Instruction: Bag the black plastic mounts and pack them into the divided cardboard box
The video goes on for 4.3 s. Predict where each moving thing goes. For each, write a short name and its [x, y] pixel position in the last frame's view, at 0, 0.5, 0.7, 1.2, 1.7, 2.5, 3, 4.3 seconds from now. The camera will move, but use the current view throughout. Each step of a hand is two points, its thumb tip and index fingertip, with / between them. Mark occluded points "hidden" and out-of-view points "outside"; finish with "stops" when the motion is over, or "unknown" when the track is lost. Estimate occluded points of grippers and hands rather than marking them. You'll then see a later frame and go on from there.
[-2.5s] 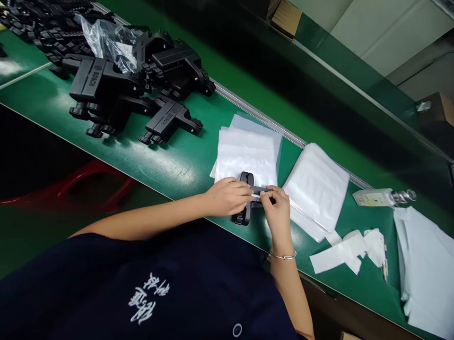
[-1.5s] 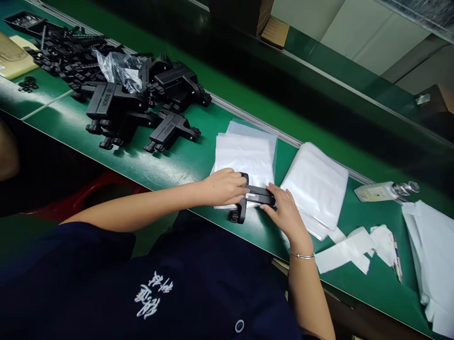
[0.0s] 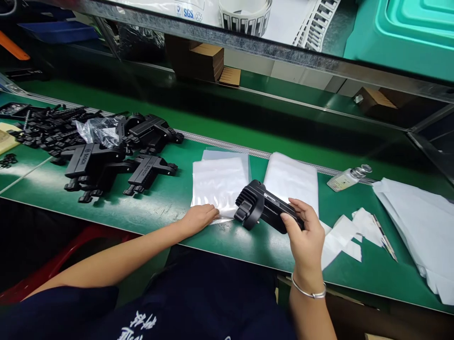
black plastic mount: [267, 207] [290, 226] [291, 228] [294, 232] [284, 226] [236, 237] [244, 209] [224, 234]
clear plastic bag: [220, 186] [220, 186] [220, 186] [223, 189] [223, 197] [223, 194] [226, 203] [223, 230]
left hand: [217, 216]/[214, 218] [208, 217]/[216, 220] [214, 213]/[217, 218] [209, 215]/[218, 217] [214, 213]/[212, 215] [224, 205]/[222, 211] [239, 217]/[236, 223] [223, 250]/[228, 194]
right hand: [283, 213]/[290, 201] [294, 219]/[299, 202] [298, 219]/[299, 201] [298, 220]/[296, 205] [295, 230]/[303, 213] [252, 242]/[255, 226] [249, 219]/[254, 211] [215, 235]/[215, 224]

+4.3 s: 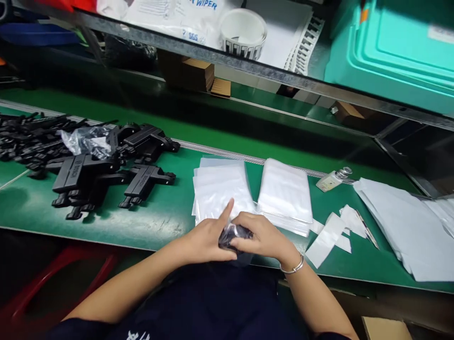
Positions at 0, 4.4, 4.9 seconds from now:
left hand: [233, 252]/[234, 198] [335, 268]/[328, 278] outside
right hand: [228, 238]/[226, 227] outside/[385, 339] outside

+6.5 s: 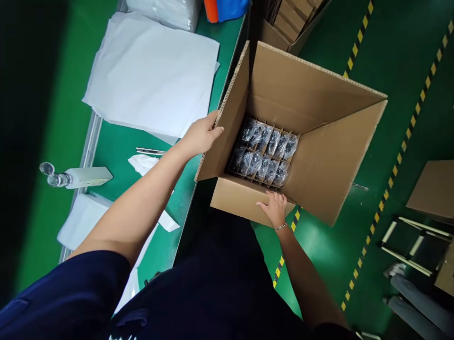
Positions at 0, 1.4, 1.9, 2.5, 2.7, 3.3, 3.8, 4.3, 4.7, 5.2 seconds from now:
divided cardboard box: [280, 146] [290, 133] [283, 130] [277, 137] [278, 141] [276, 146] [279, 139] [286, 140] [289, 138] [291, 140]
left hand: [221, 129]/[225, 118] [236, 93]/[230, 101] [233, 89]/[226, 101] [229, 87]/[222, 98] [227, 88]/[217, 96] [228, 90]/[219, 98] [227, 88]/[215, 96] [229, 88]/[217, 98] stops
right hand: [258, 200]/[266, 192] [259, 200]/[264, 192] [260, 200]/[266, 192] [259, 200]/[268, 192] [259, 200]/[268, 191] [257, 195]/[264, 185] [236, 173]/[241, 165] [250, 178]/[254, 176] [261, 179]/[265, 174] [266, 183]/[270, 182]

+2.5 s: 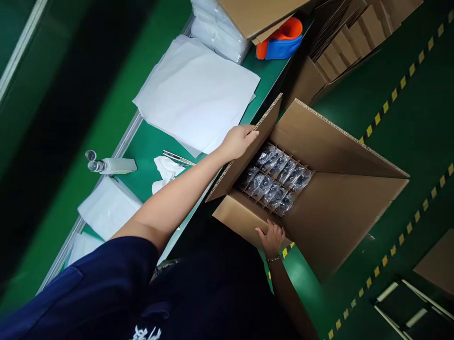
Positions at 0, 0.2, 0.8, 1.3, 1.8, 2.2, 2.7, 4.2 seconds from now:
divided cardboard box: [291, 182] [291, 185] [287, 187] [290, 192] [295, 194] [297, 191] [298, 191] [300, 180]
right hand: [258, 227]/[268, 220] [258, 226]/[269, 220] [257, 222]/[267, 213] [243, 193]/[250, 186] [254, 201]/[260, 200] [265, 205]/[270, 201] [269, 210]/[273, 209] [277, 178]/[283, 177]

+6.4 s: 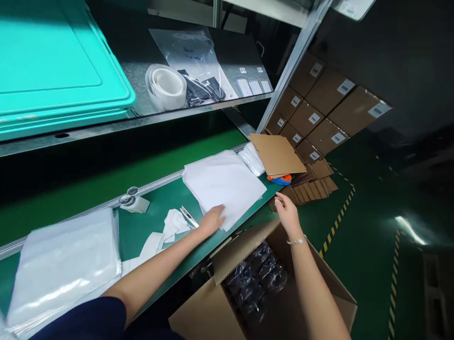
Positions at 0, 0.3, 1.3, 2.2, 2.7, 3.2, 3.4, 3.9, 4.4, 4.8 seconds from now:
divided cardboard box: [262, 288] [262, 288] [240, 297] [254, 292] [278, 299] stops
flat notched cardboard sheet: [277, 154] [277, 154] outside outside [281, 313] [270, 285] [264, 294] [265, 273] [261, 278] [263, 284]
left hand: [227, 217]/[229, 211] [202, 217]/[208, 208] [245, 272]/[254, 261] [218, 327]/[228, 315] [235, 321]/[245, 304] [240, 304]/[254, 289] unknown
right hand: [277, 200]/[276, 194] [264, 173]/[269, 168] outside outside outside outside/[286, 329] [266, 295]/[282, 284] [266, 270]/[281, 262] [247, 276]/[258, 260] [249, 263]/[253, 251]

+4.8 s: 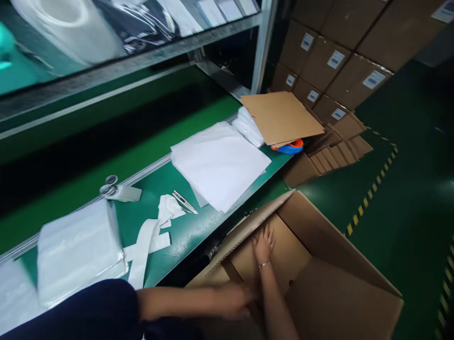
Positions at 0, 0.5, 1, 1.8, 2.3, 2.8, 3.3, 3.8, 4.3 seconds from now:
flat notched cardboard sheet: [273, 260] [263, 297] [263, 297] [263, 297] [263, 297] [263, 297] [263, 297] [263, 297] hidden
thin white wrapping sheet: [221, 164] [221, 164] [213, 161] [219, 159] [217, 159] [217, 159] [220, 158] [219, 135] hidden
left hand: [243, 312]/[250, 296] [190, 212]/[194, 218] [224, 199]/[226, 201] [207, 202]/[207, 207] [190, 180]/[193, 178] [194, 177]/[194, 180] [194, 175]/[195, 180] [185, 183]/[189, 179] [232, 303]/[248, 292]
right hand: [256, 241]/[260, 228] [290, 212]/[291, 207] [204, 180]/[205, 179] [196, 176]/[196, 179] [196, 174]/[196, 177] [196, 174]/[195, 177] [196, 169]/[197, 172] [206, 147]/[209, 148] unknown

